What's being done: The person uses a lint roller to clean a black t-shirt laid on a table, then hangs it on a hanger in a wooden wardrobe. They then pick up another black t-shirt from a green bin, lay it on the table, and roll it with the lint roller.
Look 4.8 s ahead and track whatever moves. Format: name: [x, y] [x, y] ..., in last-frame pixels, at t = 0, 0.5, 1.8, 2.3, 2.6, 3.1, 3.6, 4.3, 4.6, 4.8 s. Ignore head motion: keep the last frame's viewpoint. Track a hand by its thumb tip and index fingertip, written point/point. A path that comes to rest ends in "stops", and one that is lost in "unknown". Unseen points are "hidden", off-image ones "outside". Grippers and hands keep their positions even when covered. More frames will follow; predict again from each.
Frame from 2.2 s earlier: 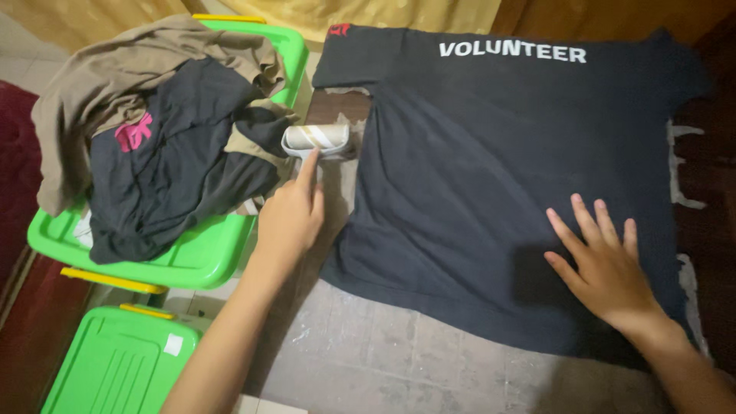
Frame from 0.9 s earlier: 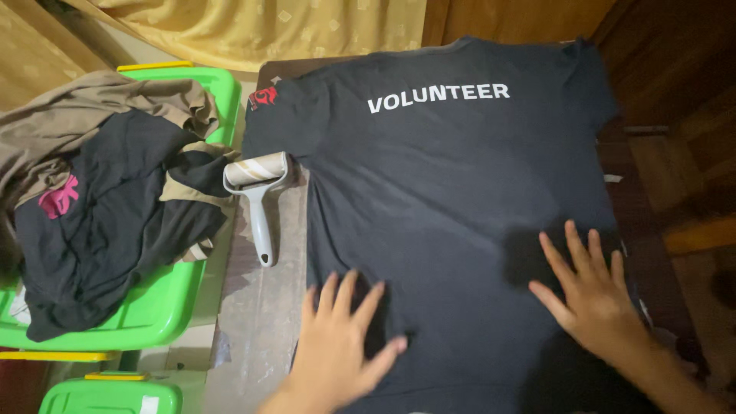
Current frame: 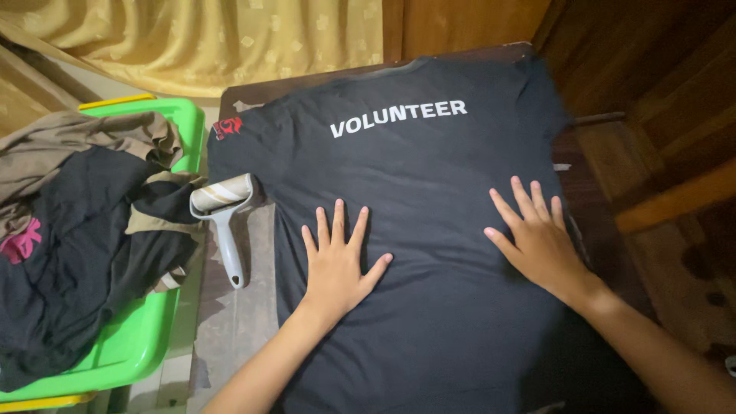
light blue plastic hanger: hidden hidden hidden hidden hidden hidden hidden outside [404, 14] [414, 29]
left hand: [390, 257]/[363, 207] [492, 206]/[499, 160] unknown
right hand: [485, 230]/[492, 191] [631, 195]/[643, 149] unknown

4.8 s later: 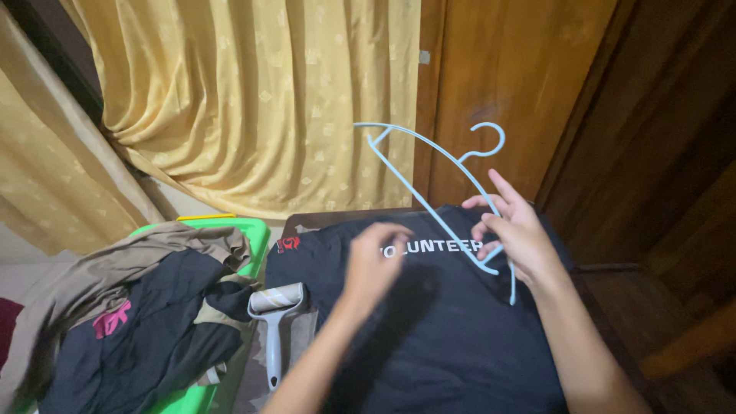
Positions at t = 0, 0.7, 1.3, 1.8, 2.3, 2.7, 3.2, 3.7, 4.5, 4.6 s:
black t-shirt with VOLUNTEER and POINT BLANK print: [425, 316] [438, 321] [457, 332] [474, 324] [490, 316] [449, 290] [440, 328] [445, 327] [443, 334] [441, 332]
light blue plastic hanger: [449, 184] [468, 207] [436, 218] [408, 148] [452, 142] [498, 98] [510, 165] [543, 201] [484, 219] [474, 224]
left hand: [401, 239]/[405, 234] [359, 236]/[351, 237] [406, 222]/[434, 220] [419, 239]/[418, 203] [419, 254]/[425, 248] [337, 171]/[345, 175] [352, 223]/[368, 225] [342, 235]/[369, 218] [375, 255]/[388, 228] [383, 255]/[396, 222]
right hand: [482, 217]/[494, 170] [482, 225]/[478, 194] [422, 215]/[422, 204] [459, 188]/[445, 161] [512, 173]/[497, 140] [527, 143]/[517, 118] [563, 171]/[556, 158] [592, 196]/[589, 194] [526, 204]/[526, 196] [518, 208]/[517, 199]

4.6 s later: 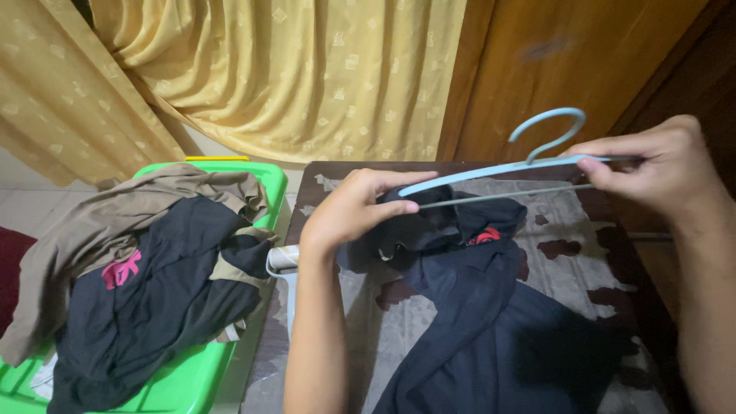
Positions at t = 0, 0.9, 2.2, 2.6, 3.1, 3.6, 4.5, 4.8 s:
black t-shirt with VOLUNTEER and POINT BLANK print: [477, 299] [491, 307] [478, 296] [482, 291] [501, 289] [497, 289] [501, 288] [500, 300]
light blue plastic hanger: [517, 178] [430, 164] [436, 187] [461, 170] [499, 152] [513, 139] [540, 135] [526, 174]
left hand: [416, 210]/[433, 172] [410, 173]/[421, 143] [417, 196]/[425, 185] [436, 173]/[444, 168] [476, 155]/[482, 147] [470, 176]/[461, 129] [390, 167]/[386, 157] [399, 166]/[395, 160]
right hand: [580, 163]/[579, 151] [464, 225]/[454, 205] [559, 199]/[544, 184] [585, 205]/[564, 175] [627, 154]/[645, 95] [606, 128]/[593, 100] [598, 133]/[591, 119] [548, 174]/[542, 170]

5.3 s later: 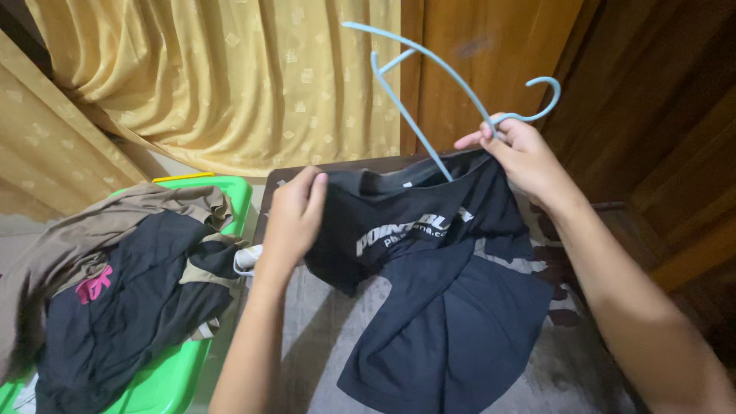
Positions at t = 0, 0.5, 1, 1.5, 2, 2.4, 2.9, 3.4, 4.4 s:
black t-shirt with VOLUNTEER and POINT BLANK print: [437, 276] [447, 292] [453, 298] [458, 318] [448, 312] [445, 308] [439, 308] [439, 307] [425, 307]
light blue plastic hanger: [466, 121] [437, 140] [426, 154] [371, 202] [506, 117] [516, 115] [543, 141] [529, 154] [478, 170]
left hand: [326, 173]/[324, 178] [394, 223]/[384, 208] [452, 244]/[486, 214] [490, 280]/[524, 254] [383, 231]/[396, 218] [365, 235]/[378, 222] [354, 205]/[360, 195] [357, 203]/[362, 199] [380, 203]/[374, 208]
right hand: [483, 132]/[482, 138] [466, 140]/[449, 139] [442, 154]/[430, 157] [398, 190]/[391, 197] [497, 104]/[491, 97] [520, 107]/[519, 97] [549, 121]/[546, 119] [524, 143]/[529, 130] [476, 158]/[475, 145]

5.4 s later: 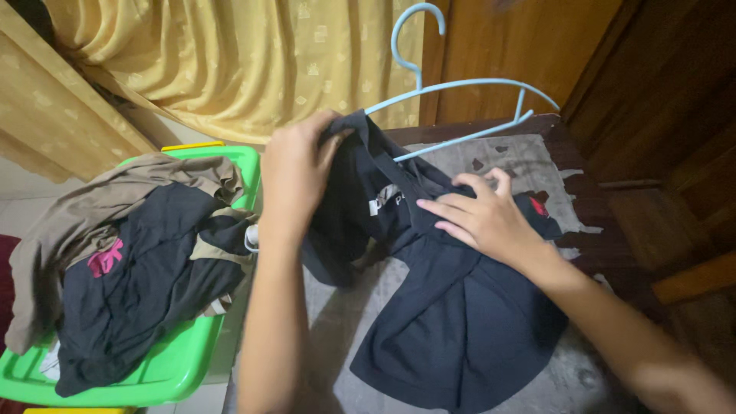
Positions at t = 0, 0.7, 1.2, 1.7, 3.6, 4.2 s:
black t-shirt with VOLUNTEER and POINT BLANK print: [443, 270] [453, 250] [456, 251] [443, 234] [404, 63] [411, 56]
light blue plastic hanger: [420, 109] [387, 126] [449, 133] [405, 54] hidden outside
left hand: [346, 136]/[340, 123] [309, 144]/[268, 148] [374, 147]/[331, 152] [316, 80]/[287, 101] outside outside
right hand: [441, 228]/[425, 201] [544, 170]/[535, 156] [543, 120]/[528, 114] [559, 98]/[562, 42] outside outside

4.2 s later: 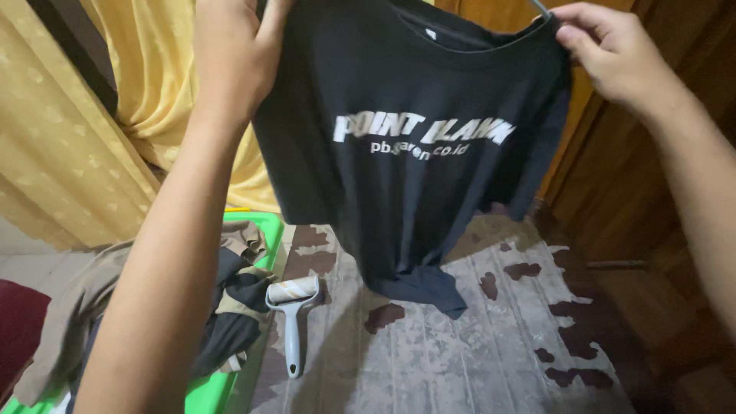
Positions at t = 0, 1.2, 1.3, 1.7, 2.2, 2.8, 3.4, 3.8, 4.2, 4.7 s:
black t-shirt with VOLUNTEER and POINT BLANK print: [408, 155] [445, 137] [443, 136] [436, 133] [472, 136] [656, 233] outside outside outside outside
light blue plastic hanger: [538, 7] hidden hidden hidden hidden outside outside outside outside outside
left hand: outside/[266, 8] [325, 20]/[305, 19] unknown

